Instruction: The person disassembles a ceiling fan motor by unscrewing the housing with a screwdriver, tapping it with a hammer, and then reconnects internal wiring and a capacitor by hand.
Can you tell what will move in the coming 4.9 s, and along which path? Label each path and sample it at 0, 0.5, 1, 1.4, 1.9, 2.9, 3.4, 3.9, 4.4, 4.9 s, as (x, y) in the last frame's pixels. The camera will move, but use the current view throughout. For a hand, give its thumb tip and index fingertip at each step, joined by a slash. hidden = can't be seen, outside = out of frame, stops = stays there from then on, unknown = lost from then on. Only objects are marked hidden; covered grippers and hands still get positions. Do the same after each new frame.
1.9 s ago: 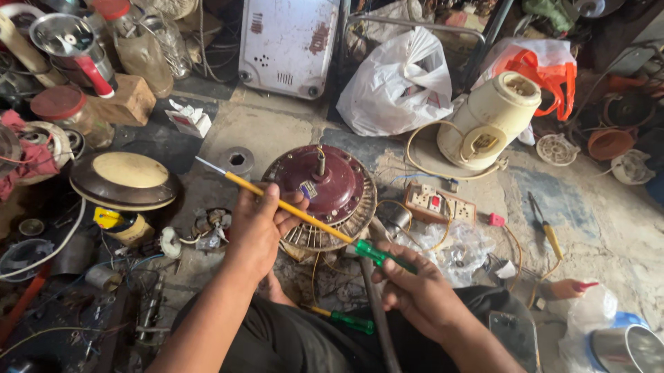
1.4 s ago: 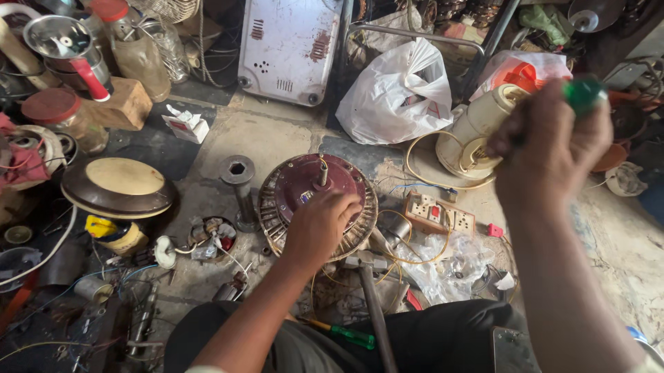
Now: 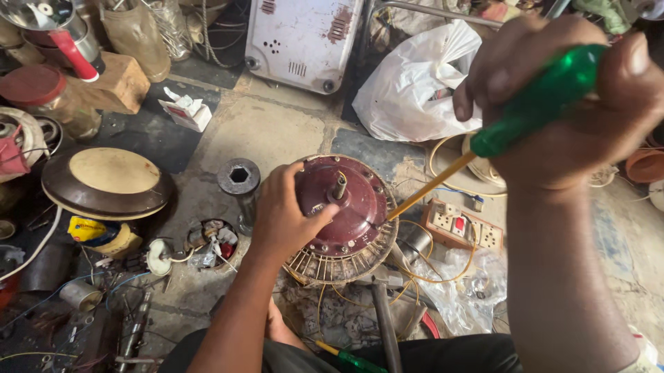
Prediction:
long yellow screwdriver with green handle: (467, 157) (470, 153) (481, 165) (510, 182) (565, 184) (475, 122) (484, 143) (488, 157) (500, 135) (464, 137)
left hand: (333, 205)/(301, 165) (359, 197)/(312, 152) (359, 197)/(312, 146) (358, 195)/(310, 150) (356, 195)/(311, 154) (351, 197)/(304, 159) (351, 192)/(297, 165) (351, 193)/(298, 167) (350, 193)/(307, 160) (348, 190)/(308, 157)
right hand: outside/(546, 76) (599, 80)/(541, 94) (605, 86)/(583, 117) (620, 124)/(594, 156) outside/(647, 162) (576, 45)/(547, 78) (578, 62)/(551, 93) (590, 89)/(563, 117) (586, 65)/(563, 86) (582, 61)/(558, 99)

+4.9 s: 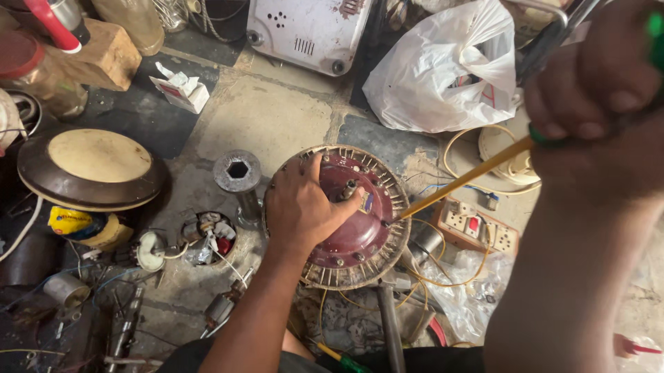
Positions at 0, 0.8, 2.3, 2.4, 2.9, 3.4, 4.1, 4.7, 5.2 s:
long yellow screwdriver with green handle: (508, 153) (610, 202) (565, 196) (544, 190) (525, 193) (514, 204) (520, 244) (481, 182) (497, 180)
left hand: (358, 194)/(315, 155) (348, 191)/(349, 168) (357, 187)/(308, 161) (360, 189)/(309, 162) stops
right hand: outside/(642, 118) outside outside outside outside/(657, 131) outside/(656, 160) outside (636, 96)/(594, 162) outside/(639, 114)

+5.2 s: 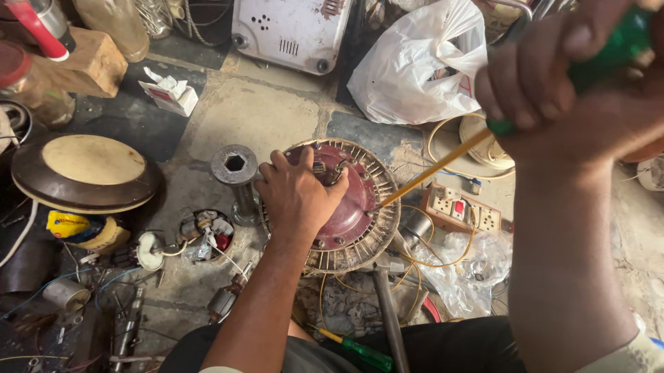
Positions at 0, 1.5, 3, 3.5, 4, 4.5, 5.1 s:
long yellow screwdriver with green handle: (472, 142) (491, 140) (446, 149) (446, 141) (499, 163) (469, 346) (434, 284)
maroon ceiling fan motor: (327, 198) (326, 194) (331, 190) (325, 192) (321, 184) (328, 196) (313, 184)
left hand: (345, 175)/(305, 153) (342, 173)/(310, 147) (349, 175)/(318, 146) (345, 177)/(319, 146) (346, 166)/(315, 150) (335, 173)/(338, 150) (332, 158)/(315, 148)
right hand: outside/(580, 70) (619, 57)/(600, 118) (544, 86)/(541, 130) (596, 60)/(534, 79) outside/(627, 80) (389, 325)/(391, 304) (367, 300)/(362, 273)

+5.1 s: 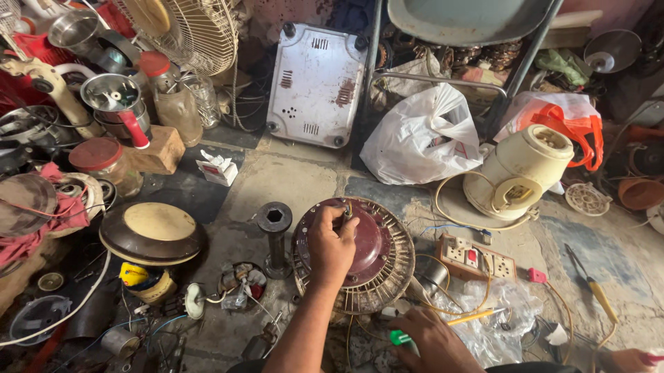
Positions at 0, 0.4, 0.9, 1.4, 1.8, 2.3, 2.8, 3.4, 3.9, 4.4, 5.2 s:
long yellow screwdriver with green handle: (454, 322) (439, 322) stops
maroon ceiling fan motor: (342, 240) (341, 241) (340, 240) (337, 242) (337, 243) (344, 245) (343, 243) (340, 249) (339, 249) (342, 247) (400, 256)
left hand: (356, 218)/(342, 211) (344, 229)/(341, 206) (347, 223)/(344, 211) (348, 224)/(339, 217) (338, 223)/(336, 205) (330, 223)/(327, 226) (338, 228)/(333, 215) (304, 252)/(294, 258) (310, 226)/(305, 229) (305, 223)/(307, 221) (405, 268)/(419, 258)
right hand: (398, 354)/(390, 326) (371, 262)/(371, 237) (351, 228)/(349, 208) (340, 216)/(337, 206) (334, 217)/(332, 200) (352, 238)/(355, 219) (356, 235)/(358, 219) (340, 229)/(347, 219) (342, 228)/(338, 215) (373, 199)/(357, 202) (577, 82)/(511, 161)

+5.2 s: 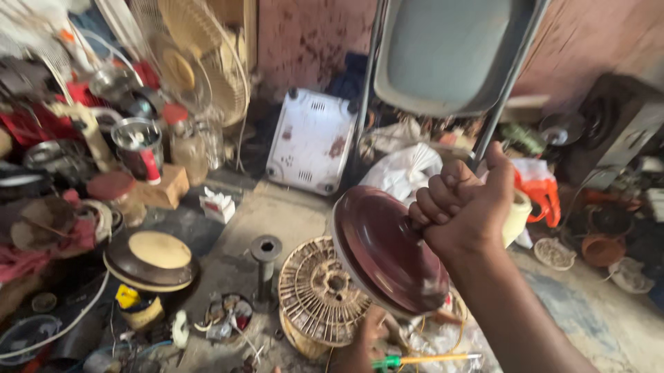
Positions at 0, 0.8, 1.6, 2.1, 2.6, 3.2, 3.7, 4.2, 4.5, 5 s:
maroon ceiling fan motor: (389, 252) (503, 368) (401, 241) (353, 257) (349, 255) (365, 254) stops
left hand: (393, 277)/(405, 272) (429, 306)/(455, 329) (318, 229)/(347, 224) (325, 245)/(323, 238) (319, 252)/(313, 243) (364, 247)/(351, 230) (350, 251)/(347, 247) (354, 257)/(343, 255) (351, 252)/(347, 251) (354, 247)/(346, 249)
right hand: (498, 142)/(461, 188) outside (454, 153)/(435, 197) (378, 202)/(372, 226) (389, 211)/(371, 220) outside outside outside outside (506, 348)/(502, 339)

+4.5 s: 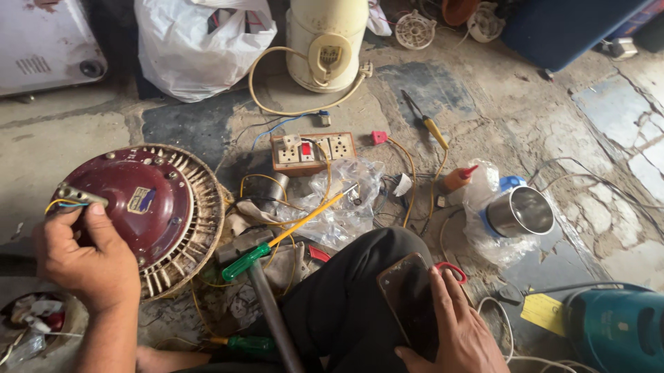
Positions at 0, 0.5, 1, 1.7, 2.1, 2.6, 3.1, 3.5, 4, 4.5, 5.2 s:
maroon ceiling fan motor: (122, 209) (110, 213) (110, 215) (109, 214) (106, 216) (92, 218) (92, 218) (92, 218) (104, 217) (106, 224) (90, 225)
white cylindrical capacitor: hidden hidden hidden (339, 196) (359, 201) (297, 244) (109, 293) (93, 251) (102, 236) (88, 230) (85, 217)
black smartphone: (413, 308) (399, 293) (399, 293) (399, 293) (399, 293) (399, 293) hidden hidden hidden hidden hidden
left hand: (98, 220)/(90, 222) (85, 217)/(72, 227) (84, 214)/(73, 227) (88, 211)/(74, 222) (88, 208)/(73, 219) (245, 252)/(261, 235) (63, 271)/(76, 265) (53, 214)/outside (83, 196)/(66, 188) (79, 201)/(70, 186) (93, 233)/(42, 189)
right hand: (403, 354)/(436, 262) (365, 206)/(361, 197) (328, 210)/(331, 200) (332, 206)/(335, 191) (368, 193)/(364, 194) (341, 242)/(335, 226) (150, 294)/(143, 263) (120, 254)/(116, 236) (123, 249)/(117, 225) (124, 221)/(114, 201) (121, 202)/(116, 181)

